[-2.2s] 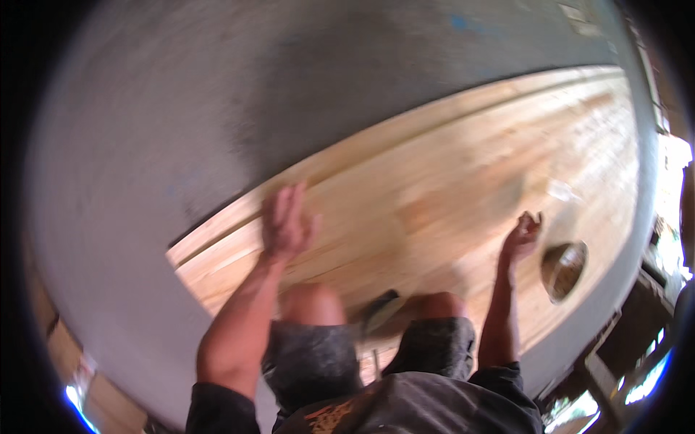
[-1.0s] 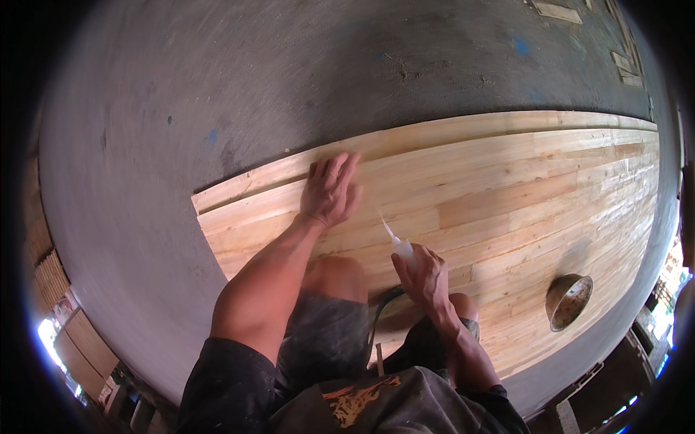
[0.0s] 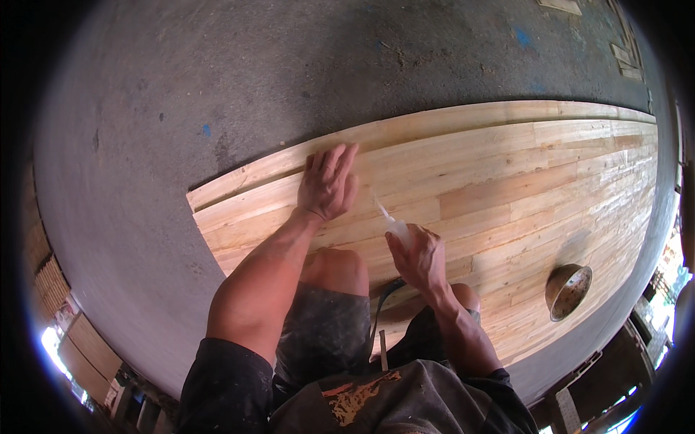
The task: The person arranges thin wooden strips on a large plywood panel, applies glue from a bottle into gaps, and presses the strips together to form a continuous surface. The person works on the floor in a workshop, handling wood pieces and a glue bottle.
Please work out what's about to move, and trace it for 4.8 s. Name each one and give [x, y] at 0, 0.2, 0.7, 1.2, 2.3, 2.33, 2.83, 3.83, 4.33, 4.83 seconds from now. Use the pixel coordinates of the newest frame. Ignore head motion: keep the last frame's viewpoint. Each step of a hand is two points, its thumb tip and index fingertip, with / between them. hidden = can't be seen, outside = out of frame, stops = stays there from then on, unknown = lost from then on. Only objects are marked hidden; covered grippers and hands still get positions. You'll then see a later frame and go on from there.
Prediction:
white glue bottle with thin nozzle: [400, 232] [406, 231] [425, 226] [449, 221] [501, 218] [506, 223] [545, 323] [618, 228] [612, 231] [603, 232]
metal bowl of sawdust: [568, 292] [568, 292] [568, 292] [568, 292] [568, 292] [568, 292] [569, 294] [624, 210] [611, 212] [603, 214]
left hand: [351, 176]/[355, 146] [349, 176]/[354, 146] [347, 175]/[353, 145] [348, 175]/[353, 145] [344, 175]/[347, 144] [343, 175]/[346, 144] [438, 155]/[444, 128] [549, 200]/[561, 187] [549, 202]/[558, 190] [588, 130]/[589, 107]
right hand: [388, 234]/[401, 239] [394, 235]/[407, 240] [417, 230]/[422, 234] [434, 221]/[444, 229] [487, 214]/[487, 219] [492, 221]/[493, 222] [542, 317]/[543, 315] [607, 222]/[608, 225] [594, 220]/[598, 225] [584, 221]/[591, 233]

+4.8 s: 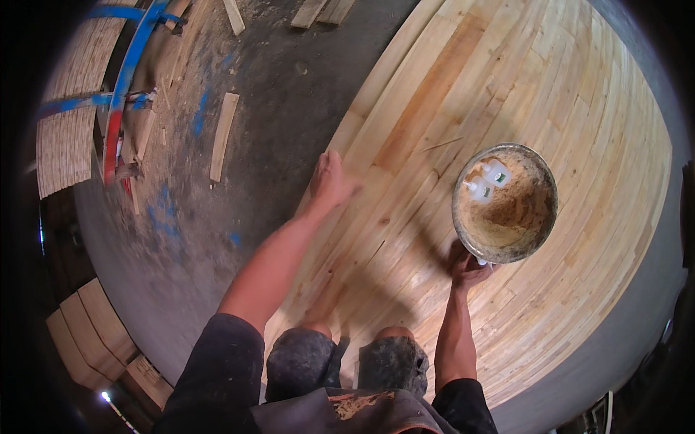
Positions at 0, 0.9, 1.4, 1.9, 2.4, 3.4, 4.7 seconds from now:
left hand: [358, 186]/[337, 159] [354, 191]/[335, 172] [358, 192]/[338, 169] [357, 186]/[338, 166] [350, 180]/[337, 175] stops
right hand: [469, 249]/[496, 248] [486, 207]/[501, 203] [454, 218]/[451, 215] [339, 260]/[330, 239] [338, 229]/[345, 197] [319, 295]/[304, 275] [340, 234]/[343, 209]

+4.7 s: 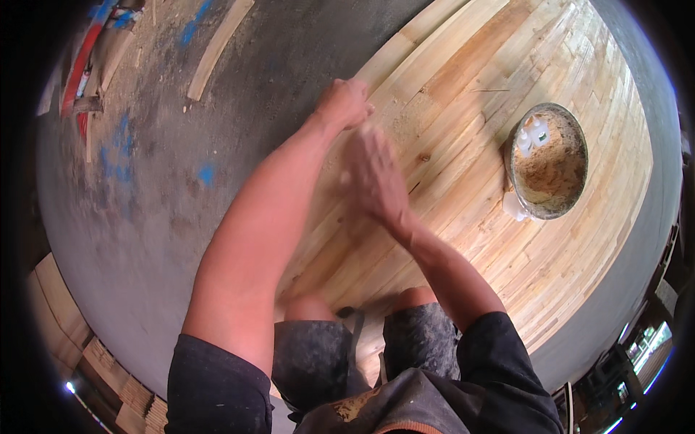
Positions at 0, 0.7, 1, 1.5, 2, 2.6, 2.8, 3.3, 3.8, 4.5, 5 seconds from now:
white glue bottle with thin nozzle: [514, 206] [514, 206] [514, 206] [514, 206] [514, 206] [514, 206] [514, 206] [475, 235] [341, 263] [339, 254] [348, 246]
left hand: [371, 109]/[356, 104] [371, 109]/[355, 104] [374, 117]/[357, 99] [374, 121]/[362, 96] [377, 119]/[364, 97] [376, 121]/[364, 100] [376, 122]/[364, 101] [376, 122]/[364, 98] stops
right hand: [356, 174]/[367, 141] [372, 155]/[389, 123] [337, 201]/[344, 167] [325, 225]/[322, 196] [317, 263]/[298, 231] [422, 273]/[421, 262] [496, 238]/[519, 234] [464, 238]/[469, 227] [342, 271]/[351, 264] [340, 263]/[350, 260] [351, 254]/[357, 251]

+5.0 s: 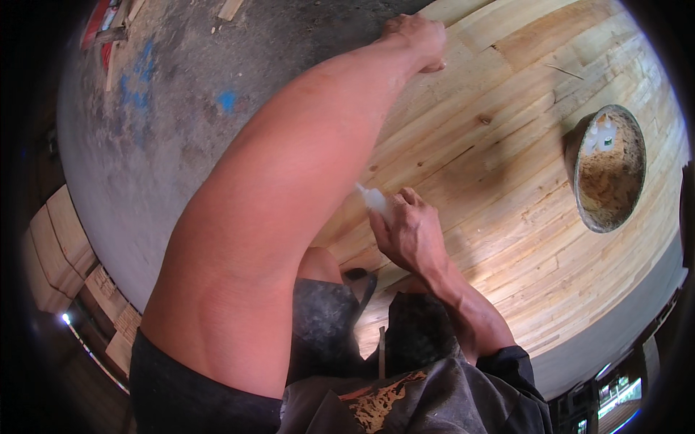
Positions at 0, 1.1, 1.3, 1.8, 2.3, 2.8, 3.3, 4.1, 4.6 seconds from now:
white glue bottle with thin nozzle: [378, 203] [417, 177] [427, 170] [453, 153] [483, 135] [507, 119] [505, 117] [477, 56] [474, 53]
left hand: [438, 67]/[427, 40] [437, 66]/[425, 40] [436, 67]/[425, 40] [434, 67]/[424, 38] [435, 67]/[422, 40] [432, 66]/[420, 39] [433, 66]/[420, 40] [436, 69]/[423, 40] [376, 96]/[367, 81]
right hand: [377, 213]/[384, 210] [412, 183]/[421, 188] [420, 177]/[431, 184] [442, 157]/[453, 168] [469, 135]/[478, 143] [493, 120]/[501, 131] [496, 117]/[501, 128] [463, 63]/[474, 50] [465, 60]/[477, 48]

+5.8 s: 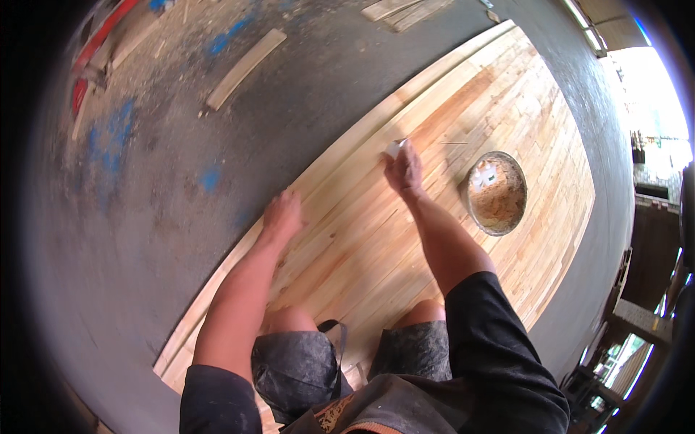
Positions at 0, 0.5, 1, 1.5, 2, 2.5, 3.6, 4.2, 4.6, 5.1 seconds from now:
white glue bottle with thin nozzle: [396, 149] [387, 156] [389, 160] [470, 197] [517, 146] [498, 130] stops
metal bowl of sawdust: [495, 193] [495, 193] [495, 193] [495, 193] [538, 165] [534, 177] stops
left hand: [304, 221]/[295, 201] [373, 165]/[349, 150] [369, 171]/[347, 156] [361, 167]/[347, 154] [360, 167]/[344, 157] [362, 170]/[345, 159] [386, 152]/[371, 145] [396, 134]/[387, 120] [392, 138]/[385, 122] [415, 115]/[401, 104]
right hand: [384, 154]/[397, 144] [379, 162]/[387, 154] [382, 165]/[387, 155] [453, 203]/[462, 193] [504, 149]/[512, 144] [450, 126]/[463, 117] [395, 96]/[398, 82] [434, 37]/[437, 35] [472, 20]/[476, 17] [453, 39]/[459, 40]

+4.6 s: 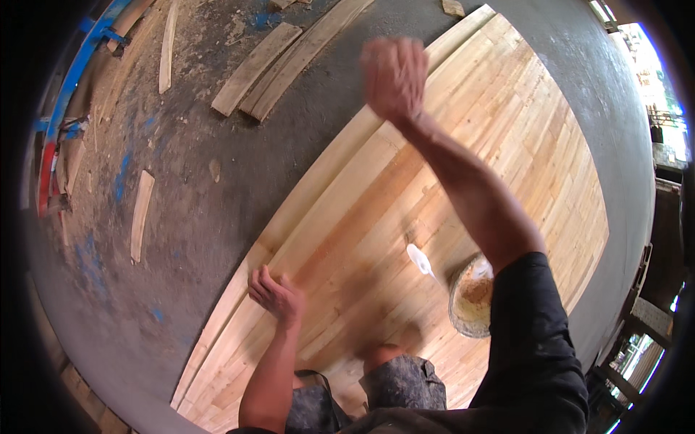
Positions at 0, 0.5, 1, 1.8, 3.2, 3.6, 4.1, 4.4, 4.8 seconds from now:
left hand: [281, 275]/[264, 265] [294, 255]/[274, 245] [341, 205]/[325, 187] [369, 156]/[358, 138] [314, 243]/[304, 210] [314, 242]/[304, 209] [303, 237]/[305, 211] stops
right hand: [356, 62]/[365, 52] [352, 95]/[363, 92] [368, 92]/[377, 87] [416, 158]/[418, 143] [503, 272]/[504, 267] [476, 288]/[478, 287] [479, 290]/[481, 282] [476, 292]/[480, 285] [368, 300]/[374, 280]

